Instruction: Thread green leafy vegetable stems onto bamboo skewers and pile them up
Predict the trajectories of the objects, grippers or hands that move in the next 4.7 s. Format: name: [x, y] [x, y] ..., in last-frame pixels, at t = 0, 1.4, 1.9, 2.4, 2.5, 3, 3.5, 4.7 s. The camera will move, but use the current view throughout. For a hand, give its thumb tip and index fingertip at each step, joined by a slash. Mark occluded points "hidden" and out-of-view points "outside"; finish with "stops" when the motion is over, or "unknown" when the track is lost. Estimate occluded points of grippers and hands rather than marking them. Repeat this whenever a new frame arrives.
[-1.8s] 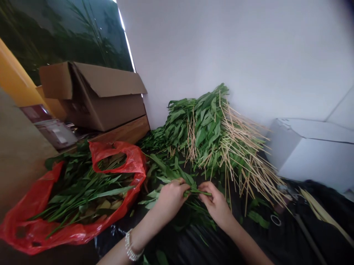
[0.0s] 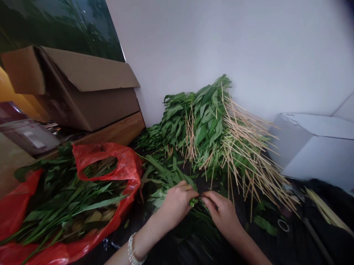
bunch of green leaves: [180, 202] [164, 187] [185, 204] [185, 208] [185, 207] [161, 189] [146, 167] [128, 170]
leafy green stalks: [191, 202] [192, 201] [193, 209] [191, 213] [191, 213] [182, 197] stops
left hand: [197, 200]/[200, 199] [171, 171]/[174, 174] [197, 199]/[199, 198] [201, 201]/[200, 205] [202, 200]/[201, 205] [151, 139]/[156, 149] [147, 155]/[144, 154] [131, 133]/[134, 132]
right hand: [205, 197]/[200, 201] [208, 196]/[209, 205] [207, 202]/[202, 206] [206, 201]/[204, 209] [204, 200]/[203, 210] [212, 192]/[211, 203] [206, 197]/[205, 206] [203, 200]/[201, 207]

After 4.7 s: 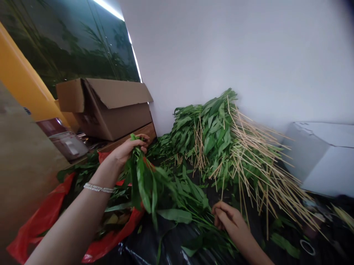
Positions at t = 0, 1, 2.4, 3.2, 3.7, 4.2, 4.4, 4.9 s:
bunch of green leaves: [145, 175] [165, 216] hidden hidden hidden hidden hidden hidden
leafy green stalks: [192, 205] [192, 205] [197, 189] hidden hidden hidden hidden hidden
water spinach sprig: hidden hidden hidden [202, 195] [199, 188] [215, 179] [215, 179] [208, 185]
left hand: [148, 143]/[151, 142] [166, 213]/[166, 212] [163, 185]/[171, 180] [210, 201]/[212, 207] [207, 206]/[210, 200] [167, 173]/[171, 170] [162, 172]/[164, 167] [179, 185]/[185, 181]
right hand: [214, 208]/[212, 217] [214, 207]/[211, 213] [226, 205]/[221, 203] [226, 201]/[222, 202] [217, 205]/[211, 206] [221, 199]/[215, 201] stops

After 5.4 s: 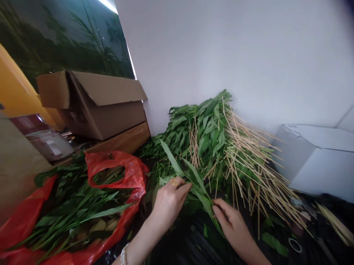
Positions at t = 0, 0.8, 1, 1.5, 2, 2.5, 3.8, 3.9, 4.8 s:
water spinach sprig: [198, 190] [199, 198] [196, 190] [206, 184] [207, 186] [199, 190] [196, 190] [197, 192] [199, 200]
left hand: [186, 189]/[192, 186] [180, 187]/[183, 190] [166, 169]/[167, 169] [157, 172]/[158, 169] unknown
right hand: [213, 207]/[208, 205] [212, 209]/[209, 210] [216, 203]/[212, 206] [218, 201]/[213, 202] [217, 201]/[211, 202] [214, 203]/[209, 206] [213, 202]/[212, 213] [213, 203]/[210, 211] [212, 207]/[208, 204]

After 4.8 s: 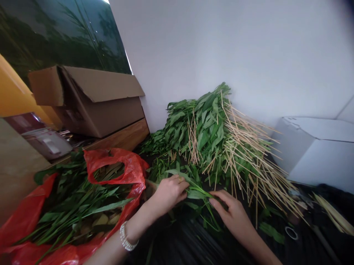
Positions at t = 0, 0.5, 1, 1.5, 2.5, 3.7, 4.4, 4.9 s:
bunch of green leaves: hidden hidden hidden hidden [160, 192] [169, 194] [179, 205] [180, 208]
left hand: [186, 193]/[187, 190] [175, 177]/[179, 179] [147, 160]/[152, 160] [188, 187]/[189, 187] [165, 165]/[167, 170] [191, 205]/[191, 204] [184, 176]/[185, 181] [196, 184]/[197, 187]

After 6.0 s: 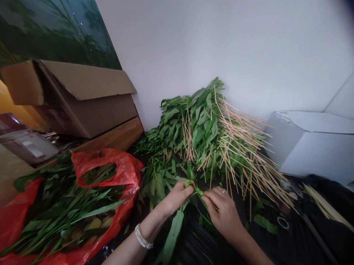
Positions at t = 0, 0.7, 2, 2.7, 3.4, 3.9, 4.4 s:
water spinach sprig: [198, 192] [196, 191] [201, 195] [192, 194] [189, 186] [194, 188] [193, 186]
bunch of green leaves: [178, 212] [167, 189] [176, 196] [171, 202] [142, 184] [151, 186] [151, 186]
left hand: [190, 186]/[189, 190] [180, 160]/[179, 161] [198, 196]/[198, 193] [177, 170]/[180, 168] [147, 149]/[148, 146] [161, 163]/[152, 148] [164, 163]/[162, 155]
right hand: [207, 197]/[203, 200] [207, 190]/[205, 205] [202, 197]/[200, 204] [202, 200]/[198, 205] [200, 202]/[196, 207] [205, 198]/[204, 202] [209, 194]/[209, 199]

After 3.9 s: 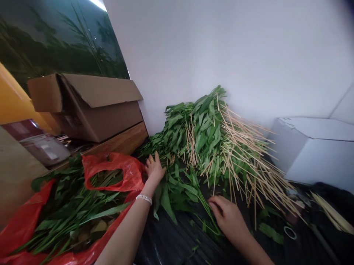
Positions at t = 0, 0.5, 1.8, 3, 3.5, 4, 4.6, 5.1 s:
water spinach sprig: [198, 193] [197, 190] [200, 193] [192, 193] [191, 192] [191, 194] [200, 195] [199, 199]
left hand: [165, 167]/[157, 152] [168, 167]/[167, 159] [199, 192]/[202, 192] [172, 172]/[171, 173] [197, 262]/[199, 262] unknown
right hand: [209, 203]/[208, 207] [212, 199]/[213, 205] [216, 205]/[207, 203] [215, 203]/[210, 205] [215, 204]/[209, 203] [213, 203]/[209, 203] [211, 208]/[204, 207] [208, 204]/[207, 213]

